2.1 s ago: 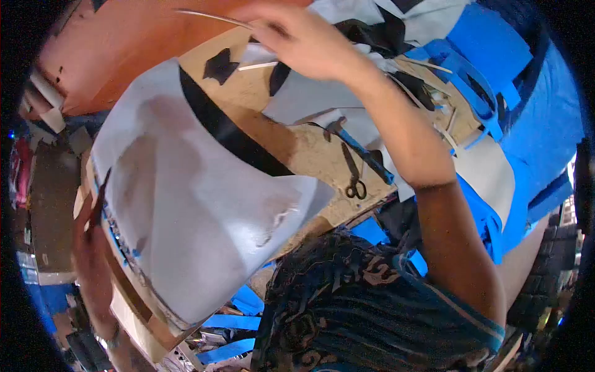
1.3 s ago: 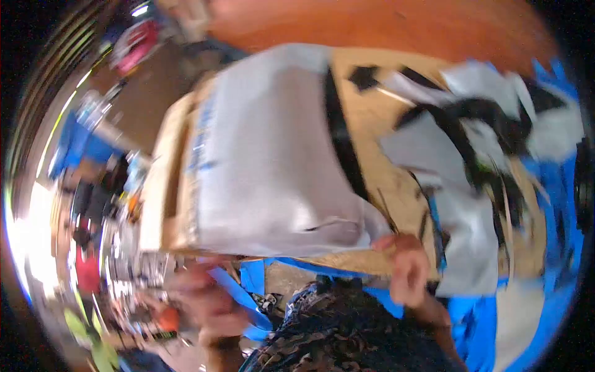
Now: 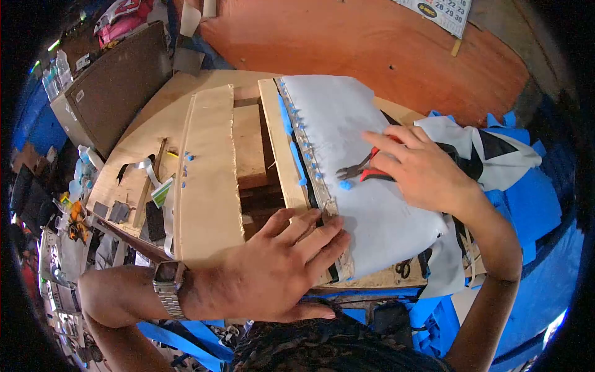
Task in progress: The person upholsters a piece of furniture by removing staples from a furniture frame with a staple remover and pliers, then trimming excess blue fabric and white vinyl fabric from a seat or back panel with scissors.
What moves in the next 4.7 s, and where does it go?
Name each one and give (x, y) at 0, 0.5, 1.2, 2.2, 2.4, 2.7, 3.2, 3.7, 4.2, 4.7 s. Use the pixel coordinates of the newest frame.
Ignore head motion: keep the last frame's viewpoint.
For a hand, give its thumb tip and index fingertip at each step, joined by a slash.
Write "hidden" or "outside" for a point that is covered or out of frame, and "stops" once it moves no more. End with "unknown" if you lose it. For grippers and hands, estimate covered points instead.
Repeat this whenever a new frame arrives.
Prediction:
red-handled pliers: (363, 169) (345, 183) (344, 183) (386, 157) (389, 172) (357, 185) (363, 182) (346, 176) (342, 167) (359, 156)
left hand: (330, 315)/(343, 239) (327, 308)/(343, 239) (316, 242)/(322, 184) (308, 181)/(305, 176) (315, 179)/(313, 175) (317, 180)/(313, 177) (288, 125)/(282, 126) (285, 135)/(271, 134) (284, 137)/(272, 138) (273, 149)/(285, 129)
right hand: (390, 176)/(376, 163) (370, 185)/(364, 179) (369, 187)/(355, 180) (408, 170)/(402, 168) (400, 176)/(397, 170) (383, 211)/(387, 183) (387, 192)/(387, 178) (378, 196)/(375, 179) (347, 169)/(376, 168) (379, 159)/(376, 148)

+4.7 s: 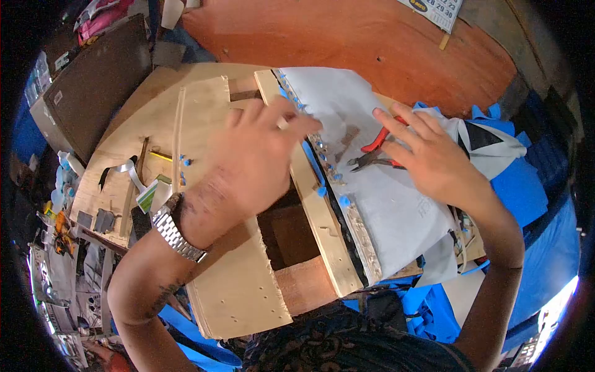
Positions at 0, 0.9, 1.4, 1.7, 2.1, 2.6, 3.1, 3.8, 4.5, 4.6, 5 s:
red-handled pliers: (375, 156) (352, 152) (374, 151) (353, 151) (348, 152) (346, 146) (346, 154) (348, 153) (349, 137) (349, 139) (341, 141)
short torn piece of cardboard tack strip: hidden hidden hidden hidden hidden hidden hidden (339, 159) (327, 154) (333, 167) (331, 162)
left hand: (288, 150)/(303, 128) (295, 152)/(297, 125) (292, 152)/(300, 131) (288, 155)/(293, 134) (289, 155)/(294, 134) (274, 129)/(275, 109) (274, 132)/(273, 113) (317, 155)/(285, 133) (301, 190)/(315, 176) (305, 203)/(333, 180) (311, 214)/(337, 177)
right hand: (396, 160)/(393, 148) (361, 156)/(384, 150) (403, 150)/(392, 140) (374, 151)/(369, 136) (366, 155)/(362, 148) (368, 143)/(359, 129) (374, 152)/(370, 142) (371, 152)/(369, 142) (374, 144)/(366, 126) (374, 141)/(366, 125) (367, 138)/(360, 125)

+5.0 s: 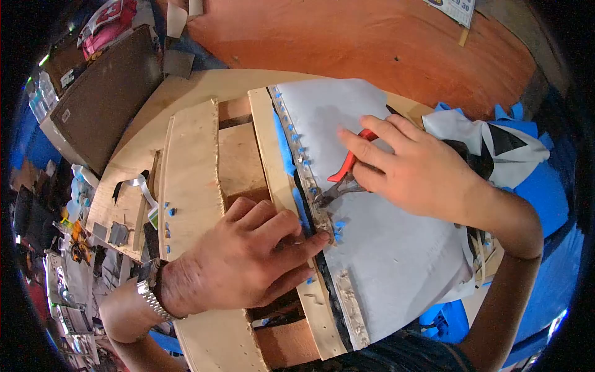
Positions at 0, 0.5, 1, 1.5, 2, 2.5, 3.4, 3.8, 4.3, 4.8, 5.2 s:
red-handled pliers: (340, 184) (338, 173) (342, 187) (333, 176) (342, 158) (339, 170) (349, 157) (337, 160) (335, 166) (330, 150) (346, 141)
short torn piece of cardboard tack strip: (322, 221) (322, 221) (323, 224) (314, 230) (274, 158) stops
left hand: (298, 276)/(327, 240) (299, 272)/(328, 241) (297, 274)/(325, 245) (299, 257)/(306, 221) (286, 237)/(305, 207) (286, 236)/(308, 207) (285, 232)/(311, 193) (274, 241)/(310, 203) (270, 246)/(306, 204) (274, 242)/(302, 208) (268, 227)/(289, 183)
right hand: (372, 181)/(365, 163) (351, 182)/(375, 166) (370, 198)/(368, 175) (342, 186)/(372, 174) (375, 153)/(358, 134) (368, 170)/(355, 155) (382, 163)/(372, 146) (365, 163)/(356, 146) (367, 174)/(365, 158) (330, 144)/(365, 151) (379, 145)/(362, 138)

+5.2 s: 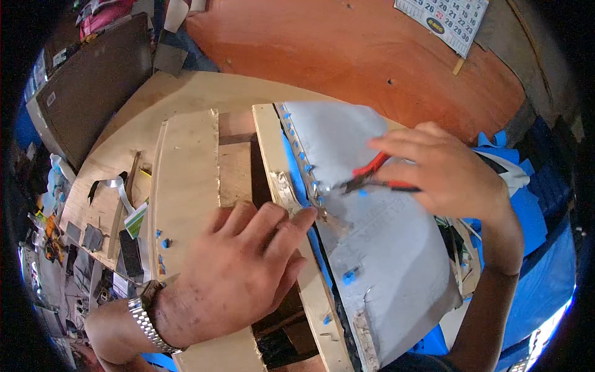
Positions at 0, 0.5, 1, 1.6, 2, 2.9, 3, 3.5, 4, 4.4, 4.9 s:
red-handled pliers: (364, 179) (346, 180) (346, 187) (327, 166) (343, 169) (337, 160) (342, 171) (336, 157) (326, 152) (334, 156) (335, 152)
left hand: (281, 267)/(309, 225) (285, 273)/(325, 224) (286, 276)/(323, 232) (292, 264)/(319, 219) (290, 272)/(319, 240) (291, 259)/(308, 197) (294, 257)/(311, 190) (289, 262)/(316, 214) stops
right hand: (398, 188)/(380, 178) (371, 188)/(360, 172) (364, 202)/(369, 189) (367, 173)/(344, 158) (371, 173)/(360, 160) (367, 168)/(363, 161) (380, 177)/(368, 165) (363, 158)/(359, 143) (354, 145)/(344, 136) (352, 171)/(359, 155) (358, 165)/(359, 152)

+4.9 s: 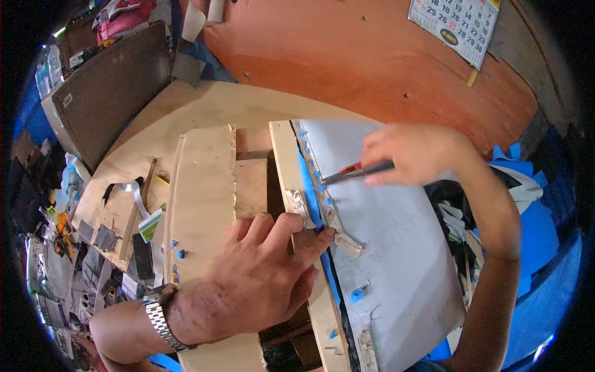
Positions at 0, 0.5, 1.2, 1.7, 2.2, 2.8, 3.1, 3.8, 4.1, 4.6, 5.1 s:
red-handled pliers: (350, 172) (349, 170) (344, 166) (355, 177) (344, 171) (356, 182) (342, 177) (345, 167) (458, 180) (415, 242) (397, 262)
left hand: (300, 277)/(328, 236) (302, 277)/(327, 236) (302, 277)/(332, 233) (306, 276)/(329, 236) (304, 277)/(331, 236) (306, 276)/(330, 237) (304, 277)/(329, 236) (303, 275)/(326, 234) (307, 269)/(312, 221) (264, 156)/(265, 139) (348, 287)/(327, 287)
right hand: (372, 186)/(373, 172) (375, 173)/(369, 162) (356, 173)/(372, 163) (372, 188)/(381, 176) (361, 184)/(369, 175) (380, 191)/(380, 183) (371, 181)/(357, 172) (343, 157)/(370, 166) (452, 191)/(446, 175) (402, 274)/(405, 267) (385, 276)/(386, 265)

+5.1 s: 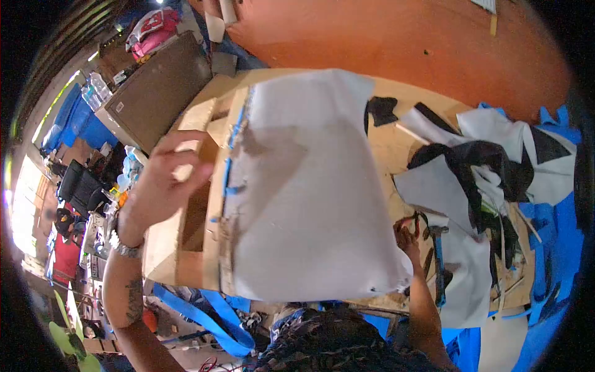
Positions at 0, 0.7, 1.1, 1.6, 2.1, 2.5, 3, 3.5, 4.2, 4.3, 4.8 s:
wooden furniture frame with white vinyl cover: (270, 191) (278, 198) (263, 210) (216, 261) (221, 272) (225, 286) (290, 251) (291, 204) (278, 210) (299, 202) (243, 168)
red-handled pliers: (407, 225) (420, 229) hidden hidden hidden hidden hidden (423, 318) (417, 218) (421, 219) (332, 74)
screwdriver-style staple remover: hidden (433, 222) hidden hidden hidden hidden hidden (411, 335) (406, 252) (402, 227) (339, 49)
left hand: (208, 172)/(200, 172) (174, 166)/(176, 162) (175, 187)/(166, 182) (152, 296)/(130, 244) (106, 253)/(132, 241) (122, 230)/(142, 221) (251, 99)/(250, 97) (257, 98)/(250, 92) (245, 86)/(244, 74) (261, 80)/(259, 66) (319, 87)/(326, 103)
right hand: (393, 239)/(393, 226) (418, 232)/(416, 225) (341, 272)/(337, 258) (134, 135)/(147, 128) (130, 142)/(142, 137) (228, 342)/(232, 321) (302, 326)/(293, 321) (440, 306)/(428, 302) (414, 224)/(416, 221) (417, 228)/(419, 219) (325, 93)/(320, 82)

